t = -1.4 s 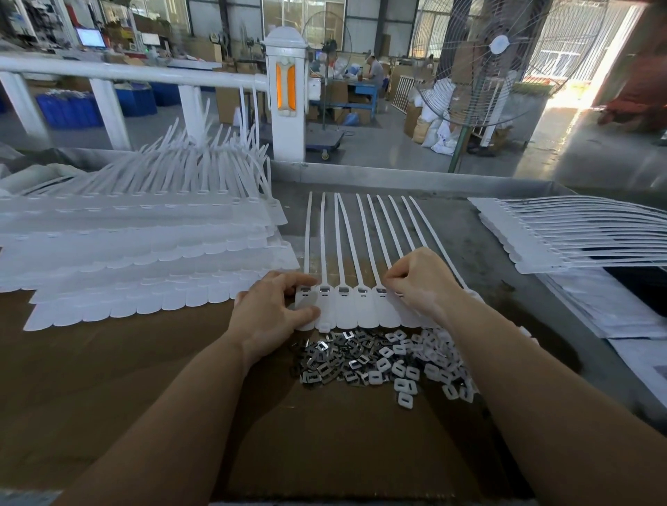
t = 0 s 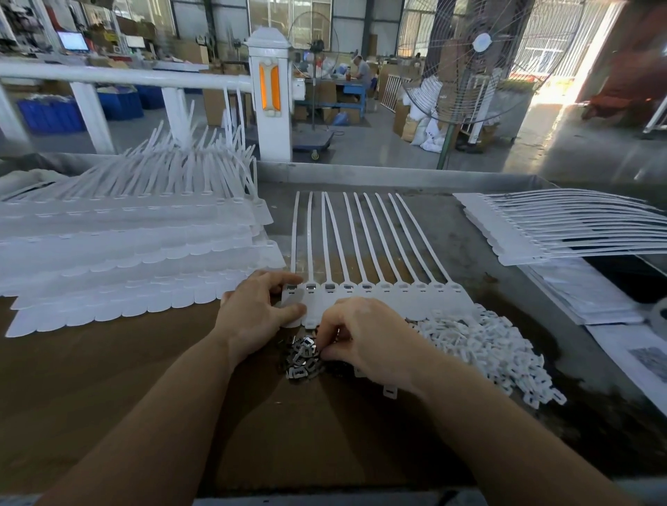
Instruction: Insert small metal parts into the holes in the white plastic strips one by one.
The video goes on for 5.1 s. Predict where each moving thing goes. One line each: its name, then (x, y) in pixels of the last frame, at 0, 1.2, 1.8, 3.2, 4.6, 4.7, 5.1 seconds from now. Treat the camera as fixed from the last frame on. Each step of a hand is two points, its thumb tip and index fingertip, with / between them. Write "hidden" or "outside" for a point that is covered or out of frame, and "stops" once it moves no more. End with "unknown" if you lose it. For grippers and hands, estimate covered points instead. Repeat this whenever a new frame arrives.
small metal clip: (318, 351) (373, 284) (385, 282) hidden hidden hidden hidden
small metal clip: hidden hidden hidden hidden (311, 286) (333, 286) hidden
left hand: (307, 304)/(306, 277) (305, 304)/(305, 274) (304, 304)/(304, 273) (304, 304)/(304, 275) (311, 283)/(314, 280) (330, 286)/(334, 281) (456, 359)/(459, 351)
right hand: (314, 348)/(309, 344) (373, 283)/(368, 279) (391, 275)/(383, 278) (401, 304)/(393, 302) (405, 304)/(399, 302) (407, 293)/(401, 291) (436, 265)/(425, 263)

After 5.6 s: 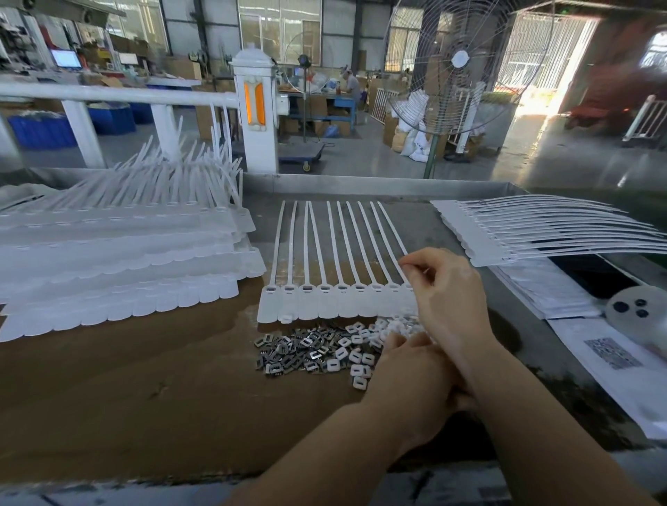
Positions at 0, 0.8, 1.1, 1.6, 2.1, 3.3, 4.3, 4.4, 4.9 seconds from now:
left hand: (464, 383)/(462, 371) (352, 314)/(358, 310) (336, 327)/(344, 321) (354, 317)/(356, 312) (355, 316)/(356, 310) (428, 364)/(410, 279) (373, 353)/(371, 342) (375, 381)/(372, 358) (384, 349)/(387, 345)
right hand: (406, 261)/(398, 259) (378, 277)/(372, 279) (375, 284)/(370, 286) (381, 307)/(372, 300) (380, 287)/(373, 289) (423, 258)/(407, 253) (382, 278)/(372, 277) stops

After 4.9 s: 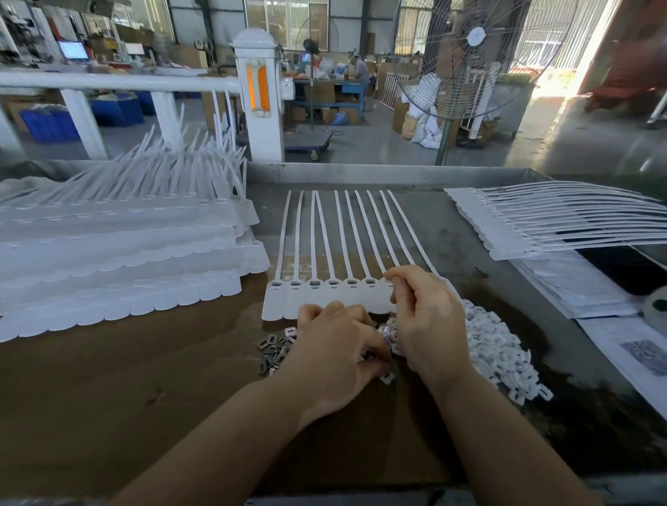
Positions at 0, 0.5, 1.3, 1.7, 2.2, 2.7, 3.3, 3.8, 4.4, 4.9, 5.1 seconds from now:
small metal clip: hidden hidden hidden hidden hidden (361, 311) (356, 300) (368, 300) (405, 277) (408, 279) (392, 279)
left hand: (399, 354)/(401, 348) (409, 345)/(406, 344) (366, 330)/(374, 327) (350, 317)/(361, 315) (378, 323)/(370, 316) (368, 306)/(368, 304) (358, 299)/(357, 290) (324, 280)/(329, 276) (289, 286)/(276, 275) (293, 290)/(280, 273) (293, 290)/(280, 274)
right hand: (400, 277)/(387, 275) (403, 276)/(388, 274) (401, 276)/(388, 276) (399, 278)/(387, 277) (397, 281)/(387, 281) (390, 282)/(380, 282) (358, 310)/(356, 294) (374, 295)/(370, 298) (410, 269)/(407, 270) (411, 270)/(408, 270) (395, 270)/(392, 272)

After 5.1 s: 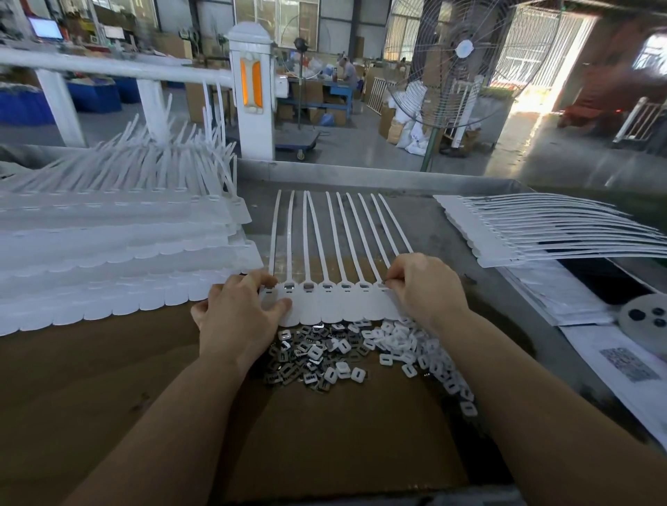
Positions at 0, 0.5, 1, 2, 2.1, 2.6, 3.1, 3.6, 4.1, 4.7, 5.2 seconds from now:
small metal clip: hidden hidden hidden (350, 337) (350, 337) (364, 305) (402, 280) (399, 284) hidden hidden hidden
right hand: (389, 274)/(386, 275) (405, 284)/(383, 278) (405, 288)/(389, 275) (347, 322)/(339, 319) (345, 324)/(337, 318) (368, 291)/(362, 294) (408, 273)/(401, 277) (404, 275)/(403, 275) (420, 285)/(399, 280) (383, 287)/(367, 281) (355, 333)/(351, 333)

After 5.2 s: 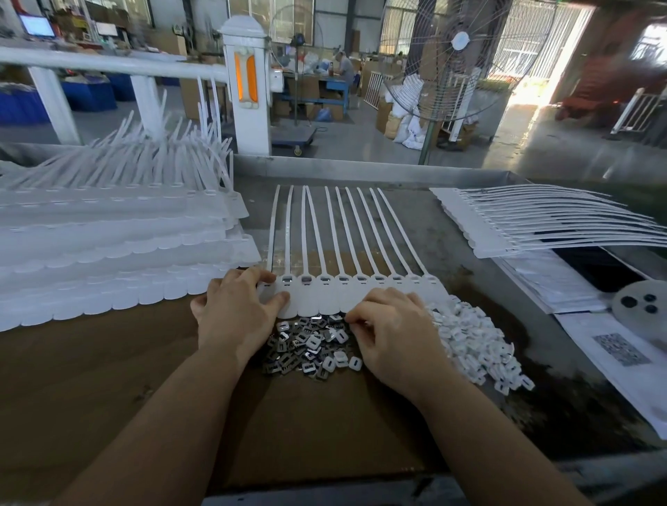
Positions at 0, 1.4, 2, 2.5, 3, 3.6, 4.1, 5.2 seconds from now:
small metal clip: (347, 322) (375, 293) (415, 274) (413, 277) hidden hidden hidden (413, 278)
right hand: (353, 322)/(348, 323) (379, 288)/(372, 282) (429, 271)/(417, 268) (440, 278)/(419, 271) (438, 279)/(418, 271) (435, 276)/(411, 269) stops

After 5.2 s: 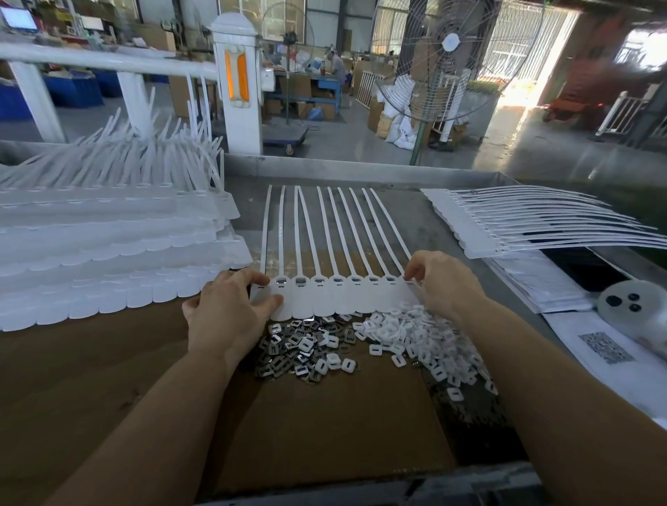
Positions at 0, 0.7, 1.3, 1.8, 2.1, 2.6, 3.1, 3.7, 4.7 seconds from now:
right hand: (431, 279)/(405, 275) (417, 274)/(405, 274) (431, 280)/(413, 268) (421, 268)/(412, 265) (416, 266)/(411, 266) (421, 262)/(410, 264) (420, 266)/(411, 264) (413, 268)/(409, 267) (425, 278)/(407, 273)

